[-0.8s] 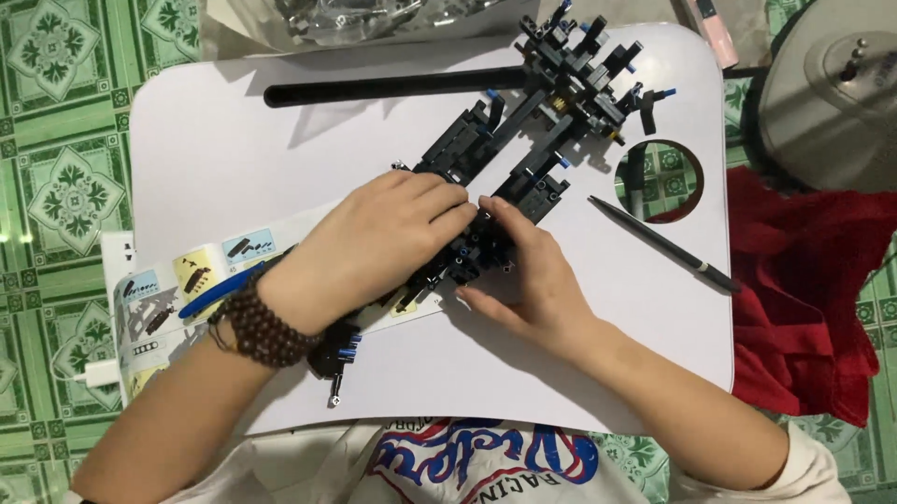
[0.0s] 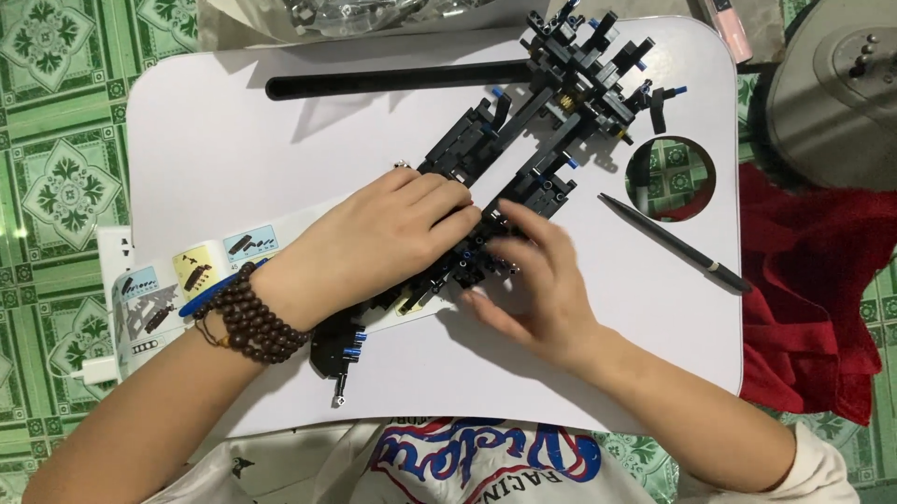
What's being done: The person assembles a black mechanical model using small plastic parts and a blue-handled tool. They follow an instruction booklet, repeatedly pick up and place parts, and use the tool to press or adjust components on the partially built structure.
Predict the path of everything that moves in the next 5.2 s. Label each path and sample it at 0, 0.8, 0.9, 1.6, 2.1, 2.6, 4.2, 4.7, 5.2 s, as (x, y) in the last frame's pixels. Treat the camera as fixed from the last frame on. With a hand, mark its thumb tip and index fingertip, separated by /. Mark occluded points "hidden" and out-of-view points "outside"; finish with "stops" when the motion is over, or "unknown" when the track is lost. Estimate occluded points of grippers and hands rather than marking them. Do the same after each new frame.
red cloth bag: (813, 294) (813, 294) (813, 294) (813, 294) (813, 294) (813, 294) (859, 259) (793, 271) (885, 279)
left hand: (434, 236)/(468, 206) (444, 251)/(467, 222) (445, 248)/(466, 221) (445, 235)/(474, 206) (453, 247)/(482, 219) (464, 214)/(472, 182) unknown
right hand: (469, 294)/(494, 242) (481, 296)/(469, 273) (480, 295)/(470, 274) (476, 291)/(467, 265) (483, 297)/(472, 267) (482, 300)/(473, 268) (771, 260)/(802, 246) (775, 284)/(797, 282) (845, 290)/(857, 278)

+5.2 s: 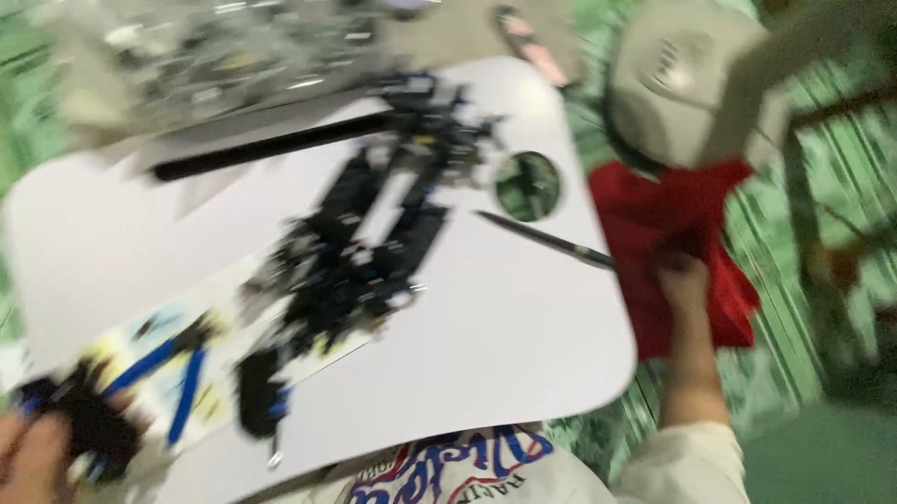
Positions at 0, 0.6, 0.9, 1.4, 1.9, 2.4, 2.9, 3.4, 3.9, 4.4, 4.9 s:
black plastic panel subassembly with blue pin: hidden (119, 394) (124, 388) (147, 391) (166, 383) (169, 389) (182, 389) (187, 392) (184, 394) (195, 389) (173, 401)
small black connector with blue pins: hidden (314, 339) (304, 357) (296, 359) (306, 355) (308, 358) (303, 363) (292, 374) (282, 474) (295, 469) (275, 452)
red cloth bag: (673, 255) (570, 287) stops
right hand: (658, 272)/(661, 261) (356, 326)/(348, 314) (343, 344)/(334, 331) (338, 359)/(328, 333) (342, 350)/(334, 328) (344, 352)/(337, 331) (337, 356)/(328, 326) (328, 371)/(321, 327) (335, 470)/(317, 465) (344, 467)/(331, 461) (331, 440)/(315, 432)

